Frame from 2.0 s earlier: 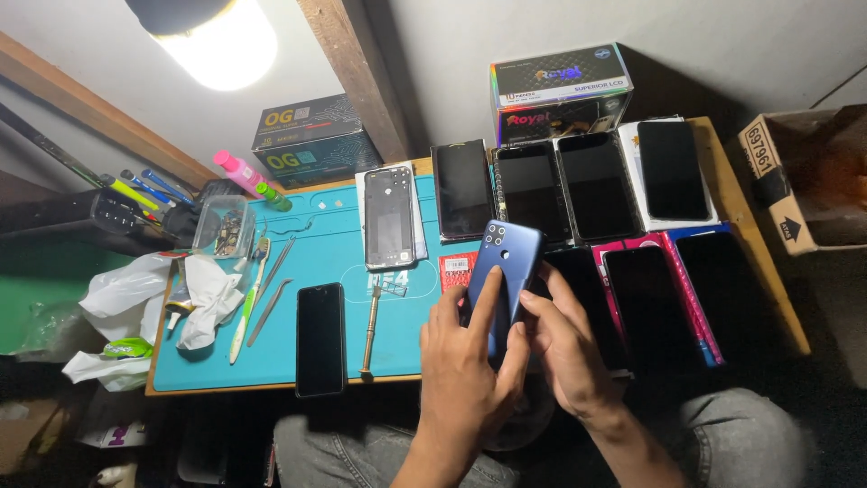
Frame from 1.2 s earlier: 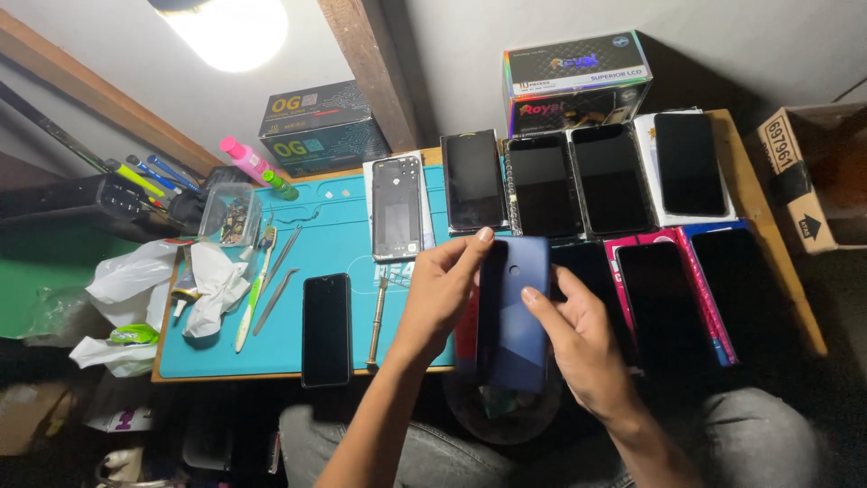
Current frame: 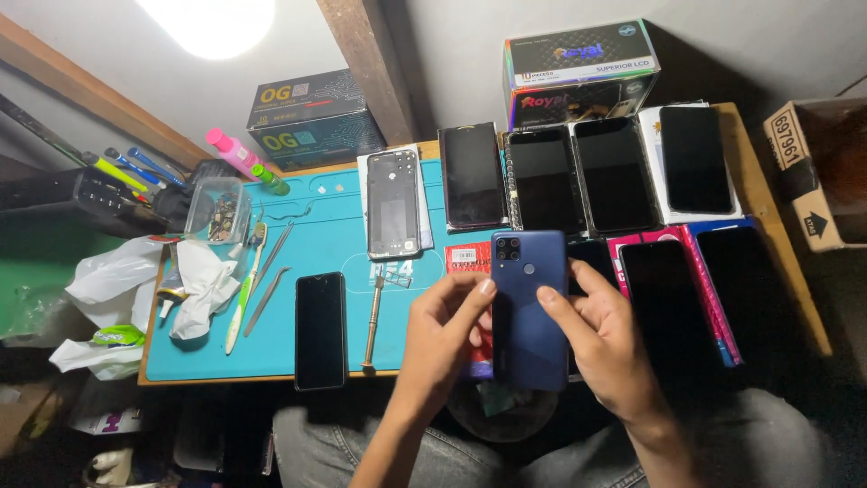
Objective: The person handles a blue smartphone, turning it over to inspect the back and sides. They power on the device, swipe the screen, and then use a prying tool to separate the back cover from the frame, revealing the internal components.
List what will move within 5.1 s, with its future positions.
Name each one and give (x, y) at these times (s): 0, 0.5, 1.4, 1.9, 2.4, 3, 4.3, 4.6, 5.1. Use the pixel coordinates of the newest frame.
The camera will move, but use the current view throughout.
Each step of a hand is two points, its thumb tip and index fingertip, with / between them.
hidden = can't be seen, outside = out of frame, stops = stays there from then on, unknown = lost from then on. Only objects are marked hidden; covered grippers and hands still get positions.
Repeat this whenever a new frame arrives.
blue smartphone: (530, 309) (528, 325) (521, 338) (524, 335) (523, 340) (523, 341) (538, 291) (526, 303) (514, 297)
left hand: (492, 287)/(500, 287) (516, 299)/(520, 297) (517, 303)/(520, 293) (509, 296)/(519, 300) (510, 301)/(521, 298) (505, 299)/(509, 311) (520, 356)/(533, 327) (463, 321)/(470, 292) (437, 303)/(449, 284)
right hand: (543, 293)/(530, 266) (537, 292)/(524, 281) (531, 307)/(517, 283) (534, 304)/(520, 287) (527, 305)/(520, 299) (528, 307)/(519, 298) (569, 268)/(569, 227) (552, 304)/(552, 284) (536, 307)/(538, 283)

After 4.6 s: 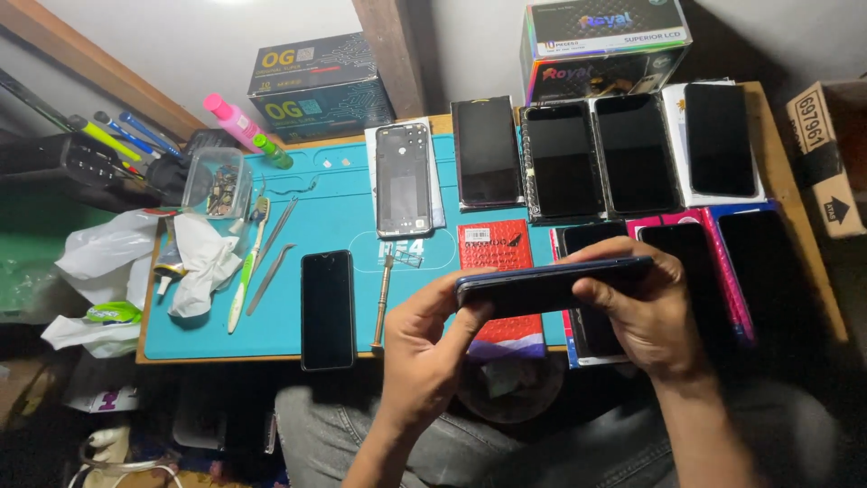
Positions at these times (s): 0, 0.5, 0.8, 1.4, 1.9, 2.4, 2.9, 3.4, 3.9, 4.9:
blue smartphone: (551, 285) (538, 278) (538, 274) (529, 280) (540, 280) (538, 282) (536, 277) (518, 283) (531, 292) (542, 287)
left hand: (487, 302)/(494, 272) (459, 283)/(471, 263) (457, 271)/(470, 260) (505, 287)/(504, 266) (494, 289)/(487, 247) (494, 291)/(489, 254) (483, 286)/(464, 259) (509, 292)/(501, 260) (509, 306)/(510, 273) (468, 299)/(470, 275)
right hand: (576, 286)/(577, 266) (558, 289)/(560, 264) (551, 283)/(556, 259) (540, 289)/(540, 266) (555, 289)/(561, 267) (559, 289)/(564, 269) (577, 284)/(590, 262) (534, 304)/(536, 268) (550, 300)/(556, 275) (563, 300)/(577, 276)

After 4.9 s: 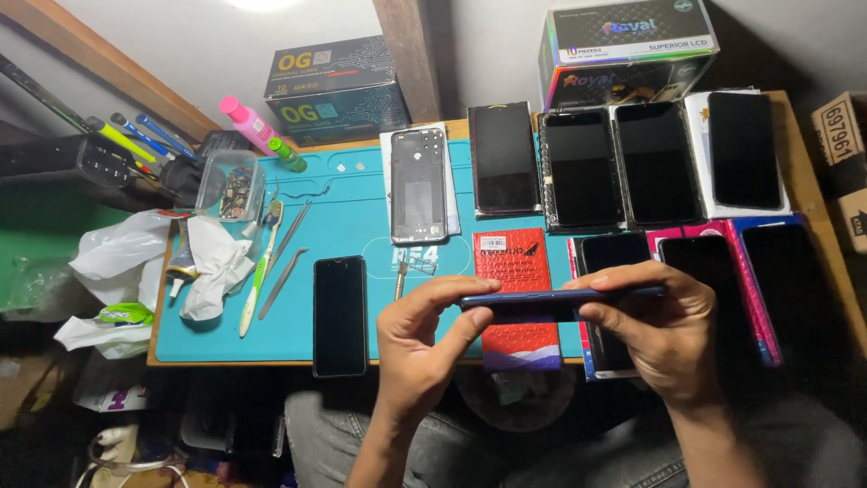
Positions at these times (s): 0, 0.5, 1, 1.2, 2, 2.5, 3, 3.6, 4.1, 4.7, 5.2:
blue smartphone: (562, 301) (554, 306) (536, 263) (563, 257) (552, 287) (581, 252) (566, 245) (561, 250) (588, 244) (571, 251) (563, 252)
left hand: (487, 312)/(489, 288) (507, 317)/(504, 292) (484, 275)/(463, 266) (573, 328)/(538, 299) (566, 340)/(571, 311) (513, 308)/(484, 234) (495, 279)/(515, 278) (522, 303)/(510, 276) (530, 300)/(519, 273) (530, 297)/(525, 282) (532, 295)/(525, 280)
right hand: (583, 315)/(598, 290) (577, 313)/(587, 291) (582, 272)/(597, 251) (563, 233)/(546, 249) (540, 281)/(507, 237) (586, 243)/(573, 192) (594, 247)/(613, 182) (609, 239)/(585, 198) (577, 275)/(659, 206) (559, 286)/(641, 220) (544, 293)/(626, 215)

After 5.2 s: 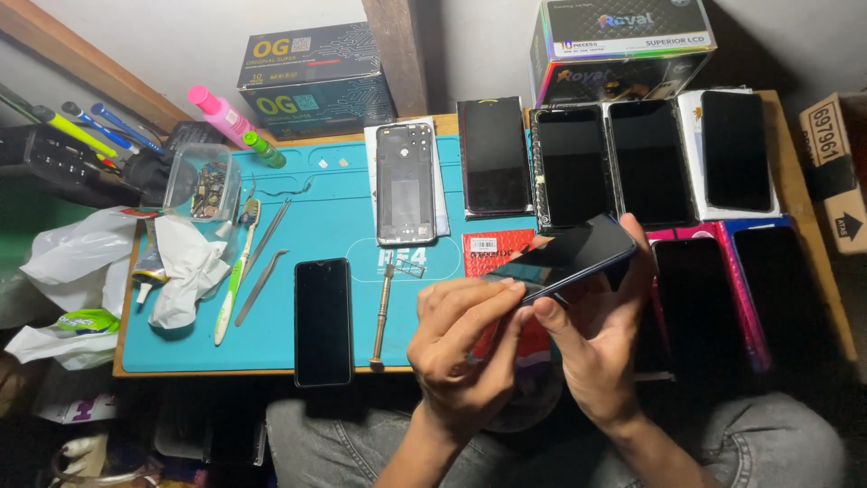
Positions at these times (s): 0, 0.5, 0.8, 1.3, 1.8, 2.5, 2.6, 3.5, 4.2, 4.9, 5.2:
blue smartphone: (561, 260) (514, 303) (524, 295) (504, 296) (507, 290) (544, 299) (547, 300) (576, 329) (590, 348) (544, 290) (542, 294)
left hand: (529, 306)/(521, 291) (484, 292)/(463, 257) (478, 303)/(451, 279) (468, 294)/(448, 270) (484, 305)/(475, 274) (524, 307)/(515, 272) (534, 308)/(521, 267) (542, 332)/(512, 252) (552, 360)/(525, 296) (488, 328)/(481, 294) (474, 325)/(470, 289)
right hand: (540, 303)/(625, 221) (557, 306)/(507, 283) (537, 307)/(542, 279) (536, 318)/(535, 279) (533, 319)/(526, 295) (530, 340)/(533, 288) (535, 333)/(538, 286) (574, 304)/(530, 276) (564, 331)/(526, 306) (593, 293)/(596, 261) (590, 313)/(596, 279)

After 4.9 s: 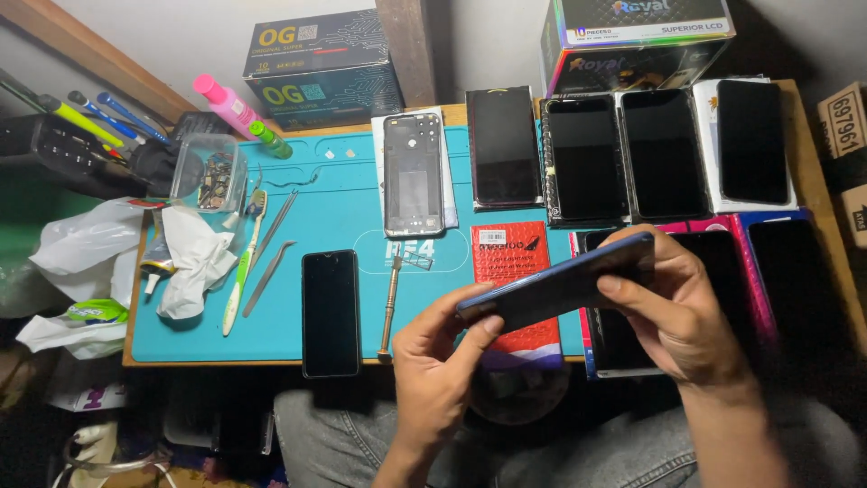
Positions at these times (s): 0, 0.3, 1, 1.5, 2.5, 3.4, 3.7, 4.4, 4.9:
blue smartphone: (555, 282) (554, 286) (538, 286) (555, 269) (560, 270) (557, 273) (557, 272) (558, 273) (550, 279)
left hand: (498, 320)/(491, 285) (485, 316)/(481, 280) (476, 252)/(468, 211) (477, 269)/(486, 250) (481, 274)/(489, 260) (483, 275)/(491, 261) (484, 276)/(490, 261) (484, 276)/(490, 262) (522, 319)/(526, 258)
right hand: (605, 285)/(608, 253) (602, 305)/(608, 271) (582, 266)/(504, 291) (602, 255)/(516, 261) (611, 244)/(526, 256) (605, 249)/(529, 255) (605, 249)/(527, 258) (605, 249)/(526, 261) (593, 248)/(530, 264)

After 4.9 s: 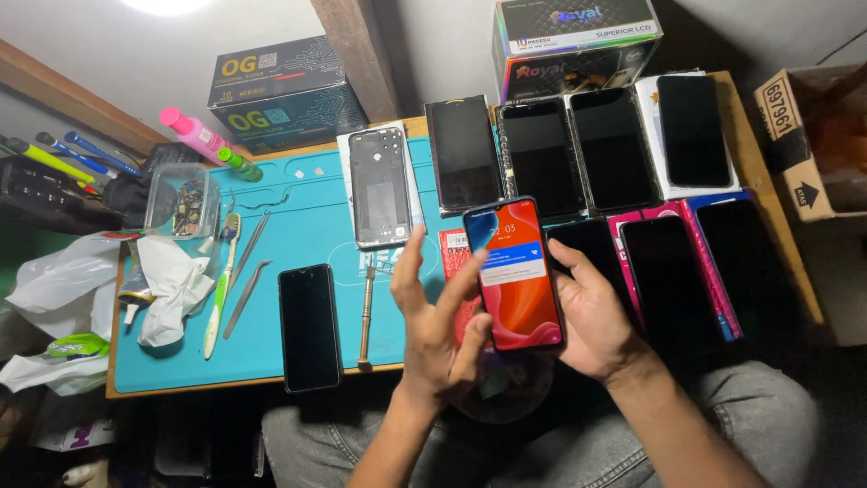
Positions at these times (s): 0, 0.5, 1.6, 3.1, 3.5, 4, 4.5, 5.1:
blue smartphone: (515, 275) (527, 266) (534, 265) (534, 263) stops
left hand: (484, 315)/(484, 256) (546, 365)/(472, 243) (471, 310)/(452, 252) (469, 305)/(460, 261) (469, 302)/(460, 263) (469, 305)/(460, 263) (516, 336)/(462, 248) (550, 349)/(489, 248)
right hand: (552, 243)/(496, 262) (569, 230)/(497, 247) (579, 230)/(501, 246) (575, 239)/(497, 250) (571, 237)/(498, 243) (570, 240)/(497, 248) (572, 240)/(499, 258) (568, 238)/(506, 241)

